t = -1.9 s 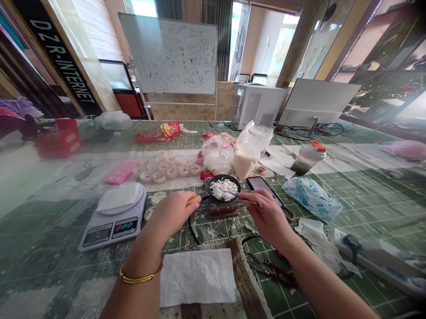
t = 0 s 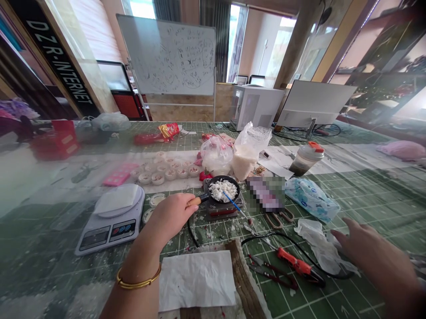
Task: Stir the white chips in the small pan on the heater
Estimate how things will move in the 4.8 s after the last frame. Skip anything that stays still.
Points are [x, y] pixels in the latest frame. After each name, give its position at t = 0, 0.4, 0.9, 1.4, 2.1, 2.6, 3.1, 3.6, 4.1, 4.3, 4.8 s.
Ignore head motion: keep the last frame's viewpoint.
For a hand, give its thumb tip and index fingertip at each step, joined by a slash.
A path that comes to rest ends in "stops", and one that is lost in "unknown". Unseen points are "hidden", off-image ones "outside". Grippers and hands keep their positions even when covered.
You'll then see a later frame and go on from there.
blue stirring stick: [236, 206] [233, 204] [231, 185] [234, 189] [235, 192] [237, 186] [232, 189] [241, 180] [234, 187] stops
left hand: [198, 204]/[196, 208] [197, 207]/[194, 205] [195, 206]/[191, 210] [196, 206]/[190, 211] [194, 205]/[188, 211] [193, 205]/[187, 210] [198, 206]/[192, 199] [192, 207]/[190, 209] stops

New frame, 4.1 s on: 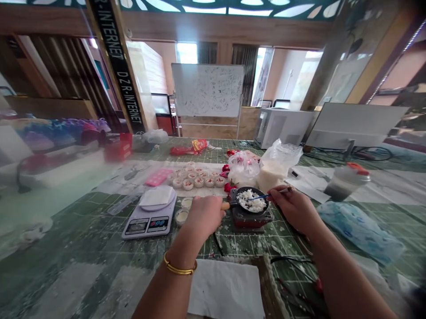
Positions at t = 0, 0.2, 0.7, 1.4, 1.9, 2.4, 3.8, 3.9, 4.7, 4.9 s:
blue stirring stick: [265, 196] [266, 192] [265, 193] [272, 198] [273, 204] [270, 200] [260, 202] [263, 202] [281, 200] [275, 197]
right hand: [270, 192]/[267, 196] [271, 190]/[268, 192] [267, 193]/[263, 195] [275, 197]/[272, 201] [278, 199]/[274, 207] [276, 198]/[272, 202] [269, 200]/[264, 201] [270, 200]/[265, 203] [285, 194]/[282, 202] [282, 194]/[279, 200]

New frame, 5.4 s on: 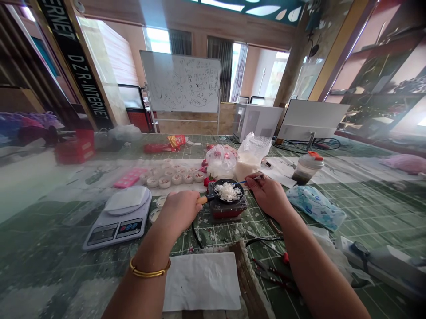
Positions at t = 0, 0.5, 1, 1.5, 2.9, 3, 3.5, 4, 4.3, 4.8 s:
blue stirring stick: [244, 182] [229, 187] [240, 184] [241, 187] [244, 185] [240, 189] [250, 188] [244, 189] [243, 182] [236, 184]
right hand: [247, 180]/[244, 183] [236, 187]/[231, 187] [244, 184]/[239, 184] [247, 185]/[244, 189] [247, 184]/[243, 186] [247, 186]/[244, 189] [252, 185]/[249, 192] [250, 185]/[248, 192] [249, 181]/[244, 182] [239, 184]/[234, 184]

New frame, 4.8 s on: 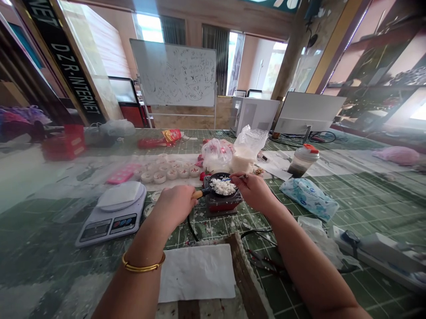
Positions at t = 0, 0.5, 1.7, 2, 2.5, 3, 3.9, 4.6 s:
blue stirring stick: [230, 178] [222, 183] [237, 175] [239, 176] [235, 183] [239, 184] [233, 183] [231, 183]
right hand: [233, 179]/[228, 179] [229, 183]/[223, 181] [238, 176]/[234, 177] [242, 175]/[239, 177] [242, 182]/[238, 185] [245, 181]/[242, 186] [238, 182]/[235, 188] [237, 181]/[234, 187]

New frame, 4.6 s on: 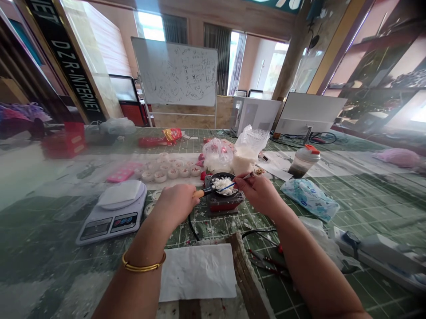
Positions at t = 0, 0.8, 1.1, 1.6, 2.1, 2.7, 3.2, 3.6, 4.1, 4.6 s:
blue stirring stick: [234, 183] [247, 178] [244, 177] [227, 187] [242, 178] [229, 183] [242, 177] [241, 185] stops
right hand: [239, 181]/[236, 187] [249, 176]/[246, 183] [247, 177]/[243, 183] [235, 185]/[230, 186] [242, 179]/[239, 181] [237, 181]/[231, 181] [244, 178]/[241, 180] [246, 180]/[244, 188] [248, 180]/[247, 189] [250, 179]/[248, 188]

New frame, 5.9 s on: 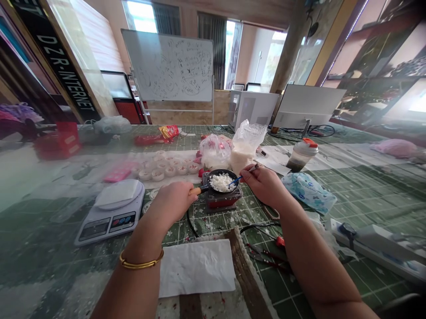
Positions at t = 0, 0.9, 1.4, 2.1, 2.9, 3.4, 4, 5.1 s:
blue stirring stick: [240, 177] [240, 170] [236, 175] [235, 179] [231, 181] [243, 175] [250, 170] [246, 168]
right hand: [246, 172]/[244, 182] [245, 168]/[241, 172] [238, 171]/[236, 174] [237, 176]/[234, 180] [236, 180]/[233, 183] [246, 173]/[243, 179] [252, 168]/[248, 174] [251, 167]/[250, 167]

